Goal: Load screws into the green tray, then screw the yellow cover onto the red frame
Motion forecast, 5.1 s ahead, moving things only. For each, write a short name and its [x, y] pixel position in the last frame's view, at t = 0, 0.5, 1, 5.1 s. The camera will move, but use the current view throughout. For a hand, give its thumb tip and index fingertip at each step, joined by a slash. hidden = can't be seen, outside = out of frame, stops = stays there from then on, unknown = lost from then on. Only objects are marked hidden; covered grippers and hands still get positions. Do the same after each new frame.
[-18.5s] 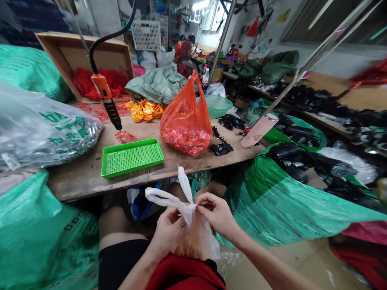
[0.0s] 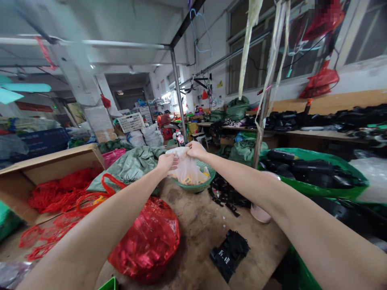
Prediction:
white translucent plastic bag: [186, 168] [185, 166] [188, 163] [198, 287]
left hand: [175, 156]/[177, 157] [174, 169]/[171, 167] [172, 162]/[173, 164] unknown
right hand: [190, 153]/[186, 150] [191, 158]/[193, 157] [196, 149]/[192, 146] outside

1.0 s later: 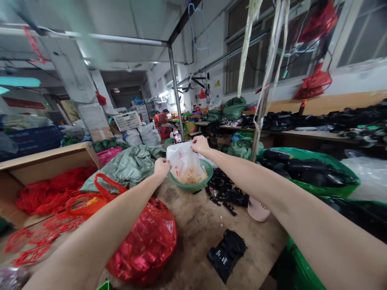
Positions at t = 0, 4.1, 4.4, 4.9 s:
white translucent plastic bag: [184, 163] outside outside hidden
right hand: [192, 148]/[189, 145] outside unknown

